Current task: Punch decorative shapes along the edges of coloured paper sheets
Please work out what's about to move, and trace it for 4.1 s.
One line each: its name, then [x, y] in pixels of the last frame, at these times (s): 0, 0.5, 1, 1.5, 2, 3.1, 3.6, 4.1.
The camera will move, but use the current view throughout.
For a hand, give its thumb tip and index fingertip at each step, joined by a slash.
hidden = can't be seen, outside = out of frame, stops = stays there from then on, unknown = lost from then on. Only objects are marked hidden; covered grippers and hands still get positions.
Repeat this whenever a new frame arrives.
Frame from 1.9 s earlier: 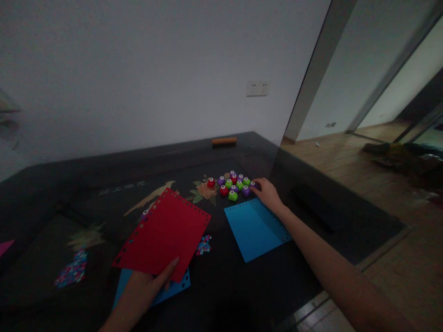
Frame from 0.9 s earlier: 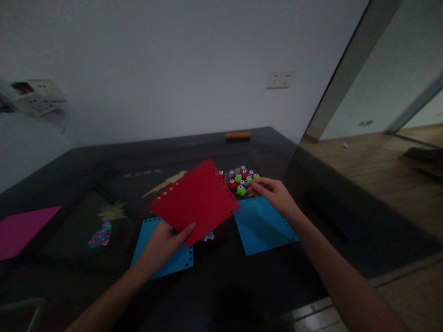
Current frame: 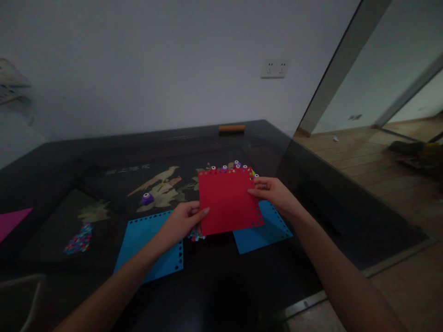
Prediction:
red paper sheet: [228, 200] [246, 194] [259, 216] [256, 216] stops
left hand: [211, 209]/[207, 219] [215, 210]/[216, 225] [230, 243]/[236, 227] [236, 246]/[238, 224] [236, 246]/[237, 226] [236, 246]/[237, 225] [237, 248]/[238, 225] [165, 217]/[169, 202]
right hand: [247, 192]/[249, 188] [264, 184]/[266, 182] [269, 203]/[271, 197] [267, 203]/[269, 197] [266, 204]/[269, 197] [270, 203]/[273, 201] stops

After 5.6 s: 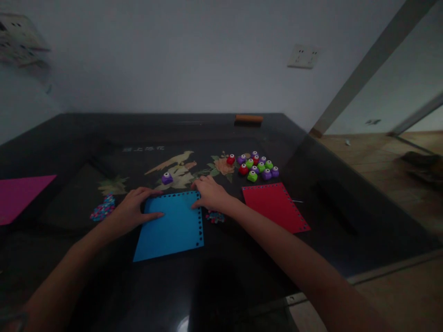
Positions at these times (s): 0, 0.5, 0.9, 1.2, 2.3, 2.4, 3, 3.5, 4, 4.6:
blue paper sheet: [173, 223] [171, 223] [164, 214] [156, 211] [198, 197] [199, 196] [214, 181] [223, 173] [226, 169] [232, 166]
purple craft punch: [167, 178] [167, 178] [167, 178] [167, 178] [167, 178] [167, 178] [167, 179] [165, 180] [182, 184] [201, 190]
left hand: [163, 213]/[163, 194] [161, 209]/[157, 196] [155, 197]/[150, 189] [146, 188]/[144, 183] [185, 211]/[179, 221] [184, 209]/[179, 218] [168, 188]/[165, 177] [169, 182]/[169, 177] [189, 187]/[187, 178] [199, 186]/[204, 182]
right hand: [192, 208]/[193, 190] [193, 208]/[191, 190] [190, 199]/[188, 186] [184, 198]/[190, 198] [217, 212]/[223, 213] [216, 212]/[222, 213] [225, 197]/[226, 197] [228, 194]/[227, 187] [227, 192]/[227, 187] [230, 187]/[230, 184]

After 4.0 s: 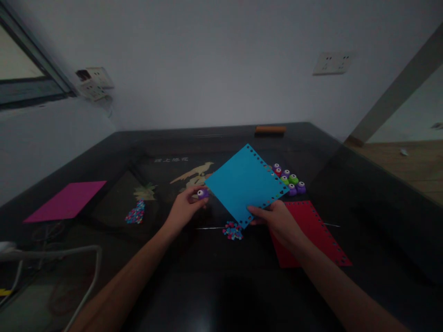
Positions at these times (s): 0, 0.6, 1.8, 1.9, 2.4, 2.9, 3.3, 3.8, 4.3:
blue paper sheet: [246, 184] [252, 180] [253, 176] [252, 176] [245, 178] stops
purple craft punch: [202, 195] [220, 202] [231, 217] stops
left hand: [209, 199]/[207, 189] [218, 199]/[223, 195] [234, 220]/[235, 214] [235, 219]/[235, 214] [239, 218]/[239, 214] stops
right hand: [246, 207]/[246, 201] [250, 202]/[250, 198] [250, 202]/[251, 201] [249, 203]/[251, 204] [245, 207]/[249, 211] [243, 210]/[244, 212] stops

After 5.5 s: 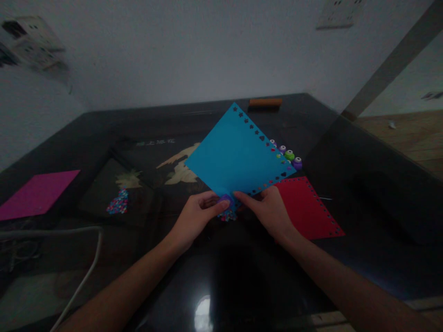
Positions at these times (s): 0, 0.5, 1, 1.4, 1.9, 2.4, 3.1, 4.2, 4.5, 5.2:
blue paper sheet: [236, 155] [235, 154] [238, 154] [235, 156] [240, 150] [244, 149] [245, 148] [242, 152] [232, 161] [316, 189]
purple craft punch: [226, 201] [226, 202] [225, 201] [225, 200] [227, 204] [223, 205] [221, 213] [208, 198] [219, 189] [238, 173]
left hand: [231, 202]/[233, 196] [231, 201]/[231, 198] [231, 201]/[230, 200] [230, 202]/[231, 199] [234, 205]/[231, 203] [230, 208]/[228, 202] [228, 212]/[229, 212] [210, 186]/[220, 192] [219, 198]/[216, 200] [244, 179]/[244, 172]
right hand: [234, 192]/[236, 196] [234, 192]/[236, 195] [234, 193]/[235, 194] [233, 192]/[237, 196] [236, 190]/[239, 194] [239, 188]/[243, 194] [239, 187]/[244, 194] [249, 178]/[247, 170] [255, 172]/[250, 176] [346, 199]/[350, 180]

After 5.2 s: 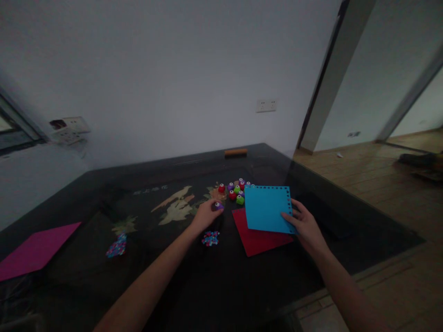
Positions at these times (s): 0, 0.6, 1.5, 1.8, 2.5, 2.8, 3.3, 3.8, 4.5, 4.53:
blue paper sheet: [268, 208] [262, 220] [260, 222] [259, 222] [259, 223] [258, 225] stops
purple craft punch: [218, 206] [225, 196] stops
left hand: [221, 209]/[222, 204] [226, 198]/[225, 187] [234, 214]/[235, 213] [240, 220]/[236, 232] [242, 240]/[240, 224] [244, 244]/[240, 223] [244, 244]/[240, 223] [245, 244]/[239, 223] [240, 230]/[234, 208] [237, 228]/[233, 208]
right hand: [281, 212]/[286, 200] [277, 218]/[278, 200] [273, 219]/[271, 208] [274, 217]/[273, 208] [274, 219]/[274, 211] [273, 219]/[273, 212] [275, 218]/[275, 211] [278, 221]/[274, 212] [280, 212]/[278, 210] [280, 211]/[278, 209]

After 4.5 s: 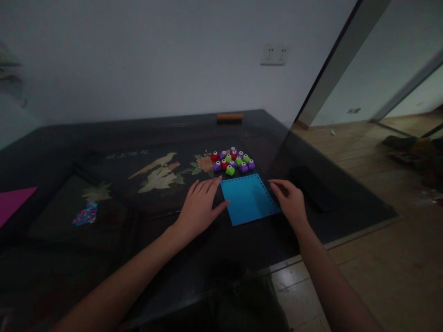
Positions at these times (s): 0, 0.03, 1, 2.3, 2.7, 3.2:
left hand: [227, 201]/[222, 179] [224, 200]/[221, 179] [199, 253]/[190, 257] [199, 251]/[193, 255] stops
right hand: [272, 185]/[269, 183] [272, 184]/[270, 182] [196, 259]/[203, 249] [197, 256]/[207, 245] stops

